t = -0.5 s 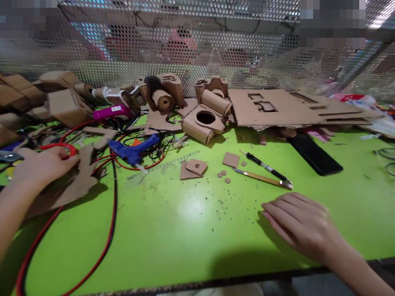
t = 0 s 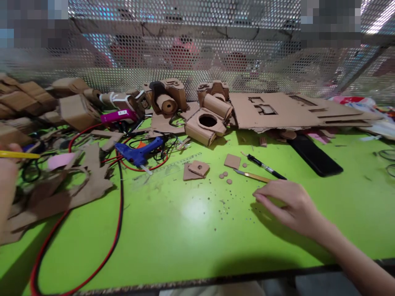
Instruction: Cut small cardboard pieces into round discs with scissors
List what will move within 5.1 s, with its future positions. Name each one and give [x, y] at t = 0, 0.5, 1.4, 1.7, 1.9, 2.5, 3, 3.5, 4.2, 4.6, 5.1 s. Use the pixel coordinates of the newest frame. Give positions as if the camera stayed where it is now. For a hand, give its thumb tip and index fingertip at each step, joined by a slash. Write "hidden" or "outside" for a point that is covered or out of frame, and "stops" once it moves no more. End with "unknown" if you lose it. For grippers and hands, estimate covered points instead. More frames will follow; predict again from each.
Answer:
scissors with red and yellow handles: hidden [205, 117] [266, 146] [269, 151] [264, 158] [253, 174] [252, 173] [250, 174] [251, 174] [265, 158] [253, 170]
small cardboard disc: [222, 176] [222, 176] [222, 175] [221, 171] [219, 161] [212, 153] [217, 155] [214, 155] [215, 155] [213, 150] [214, 151]
right hand: [259, 195]/[254, 203] [218, 168]/[206, 142] [255, 153]/[263, 145] [258, 158]/[263, 146] [256, 163]/[257, 149] [251, 175]/[250, 166] [249, 177]/[248, 167] [248, 178]/[244, 166] [249, 176]/[247, 169] [255, 164]/[256, 157] [246, 174]/[251, 165]

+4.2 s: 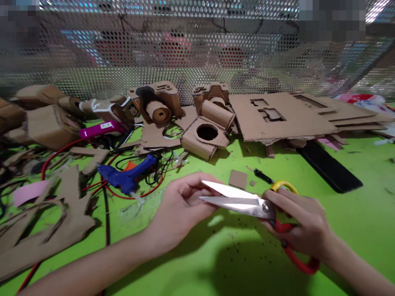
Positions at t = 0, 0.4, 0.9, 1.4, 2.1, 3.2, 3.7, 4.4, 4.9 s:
scissors with red and yellow handles: [266, 208] [286, 193] [269, 202] [269, 198] [265, 202] [265, 203] [283, 184] [264, 200] [263, 202]
small cardboard disc: [222, 195] [222, 195] [222, 194] [220, 189] [220, 188] [218, 189] [219, 186] [216, 187] [215, 188]
left hand: [221, 204]/[229, 193] [226, 198]/[221, 194] [225, 195]/[203, 179] [221, 193]/[217, 184] [219, 194]/[215, 185] [221, 195]/[217, 188] [223, 188]/[221, 180] [217, 188]/[201, 181] [217, 191]/[195, 182]
right hand: [263, 209]/[261, 201] [274, 201]/[273, 189] [259, 206]/[264, 194] [260, 205]/[266, 192] [260, 207]/[262, 196] [261, 207]/[261, 199] [269, 195]/[273, 181] [258, 212]/[261, 195] [258, 214]/[259, 200]

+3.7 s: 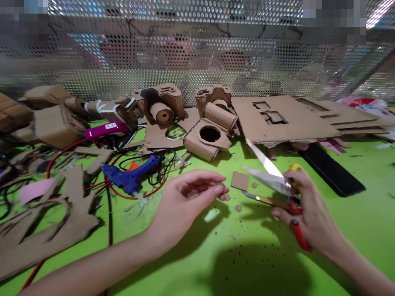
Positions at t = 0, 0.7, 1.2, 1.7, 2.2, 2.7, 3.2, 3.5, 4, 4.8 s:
scissors with red and yellow handles: [286, 187] [267, 202] [266, 204] [290, 188] [272, 197] [268, 206] [267, 209] [269, 210] [272, 211] [268, 209]
small cardboard disc: [223, 187] [220, 188] [219, 189] [224, 190] [221, 188] [222, 196] [219, 200] stops
left hand: [227, 190]/[225, 181] [221, 190]/[205, 182] [221, 192]/[200, 183] [225, 191]/[222, 186] [225, 187]/[211, 176] [224, 199]/[203, 178] [223, 197]/[201, 181] [223, 200]/[202, 184] [223, 201]/[201, 186] [224, 200]/[198, 186]
right hand: [272, 197]/[276, 183] [260, 215]/[263, 197] [261, 216]/[262, 202] [278, 198]/[277, 187] [265, 208]/[268, 194] [259, 221]/[262, 202] [259, 222]/[259, 206] [262, 225]/[259, 206] [266, 223]/[264, 208] [261, 253]/[262, 204]

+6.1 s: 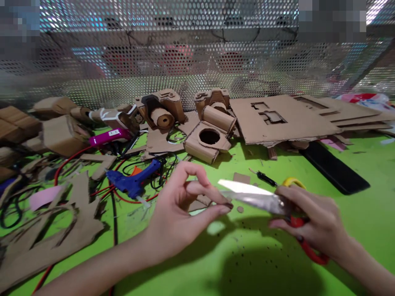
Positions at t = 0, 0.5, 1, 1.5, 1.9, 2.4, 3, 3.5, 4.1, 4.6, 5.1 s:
scissors with red and yellow handles: [280, 205] [276, 197] [269, 209] [270, 212] [273, 213] [275, 213] [284, 191] [275, 194] [277, 185] [273, 187] [280, 189]
small cardboard disc: [230, 206] [226, 197] [226, 204] [225, 206] [226, 209] [226, 210] [223, 197] [220, 188] [224, 197] hidden hidden
small cardboard disc: [229, 199] [229, 199] [229, 199] [229, 199] [229, 199] [229, 199] [229, 199] [229, 199] [229, 199] [232, 197] [236, 192]
left hand: [227, 206]/[212, 191] [228, 201]/[224, 195] [230, 204]/[232, 205] [230, 205]/[227, 211] [234, 210]/[228, 211] [234, 218]/[232, 219] [227, 198]/[226, 200] [222, 190]/[223, 174] [225, 197]/[226, 202] [230, 200]/[233, 204] [234, 193]/[232, 195]
right hand: [273, 220]/[274, 201] [263, 212]/[270, 192] [260, 218]/[264, 198] [266, 214]/[266, 199] [270, 214]/[269, 200] [273, 215]/[273, 201] [272, 205]/[279, 186] [266, 200]/[271, 189] [267, 195]/[271, 186] [264, 196]/[267, 186] [269, 196]/[272, 191]

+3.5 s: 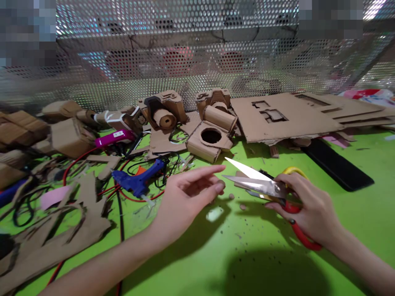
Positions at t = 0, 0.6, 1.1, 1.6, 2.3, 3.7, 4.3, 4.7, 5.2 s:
scissors with red and yellow handles: [277, 191] [279, 182] [275, 184] [282, 186] [272, 199] [271, 206] [275, 206] [276, 201] [274, 194]
small cardboard disc: [223, 185] [227, 194] hidden hidden hidden hidden hidden hidden hidden
small cardboard disc: [231, 197] [231, 197] [235, 194] [239, 188] [229, 185] [228, 193] [229, 194] [228, 193] [228, 186]
left hand: [224, 187]/[225, 171] [227, 195]/[229, 200] [232, 197]/[236, 202] [236, 190]/[235, 192] [233, 192]/[225, 187] [240, 198]/[232, 191] [231, 196]/[235, 194] [229, 197]/[234, 194] [228, 190]/[229, 187]
right hand: [268, 197]/[273, 185] [269, 192]/[273, 183] [266, 193]/[269, 183] [271, 193]/[274, 188] [266, 204]/[264, 193] [269, 208]/[266, 199] [273, 206]/[269, 200] [275, 201]/[272, 195] [266, 209]/[269, 194]

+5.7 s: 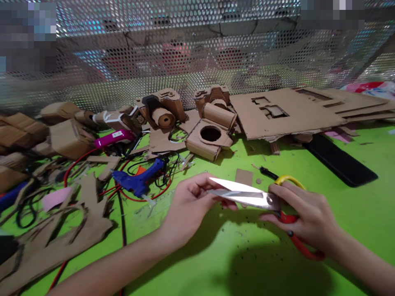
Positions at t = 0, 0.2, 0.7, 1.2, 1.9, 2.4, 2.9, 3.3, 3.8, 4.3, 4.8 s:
scissors with red and yellow handles: [270, 201] [271, 202] [273, 203] [284, 187] [274, 194] [270, 200] [269, 200] [270, 201] [288, 182] [277, 187] [274, 193]
small cardboard disc: [226, 191] [225, 191] [226, 194] [228, 191] [226, 187] [227, 192] [227, 192] [226, 194] [227, 187] [223, 182] [226, 181]
left hand: [228, 195]/[234, 195] [227, 194]/[235, 193] [224, 196]/[237, 195] [227, 194]/[228, 193] [226, 188]/[230, 186] [226, 198]/[236, 194] [224, 198]/[235, 200] [220, 200]/[239, 194] [226, 190]/[232, 186] [225, 184]/[226, 182] [223, 183]/[235, 186]
right hand: [264, 212]/[265, 195] [263, 212]/[266, 195] [267, 210]/[269, 194] [275, 202]/[276, 186] [268, 203]/[268, 188] [263, 210]/[265, 192] [263, 207]/[264, 193] [265, 207]/[265, 194] [275, 201]/[276, 183] [269, 197]/[273, 181] [266, 196]/[270, 186]

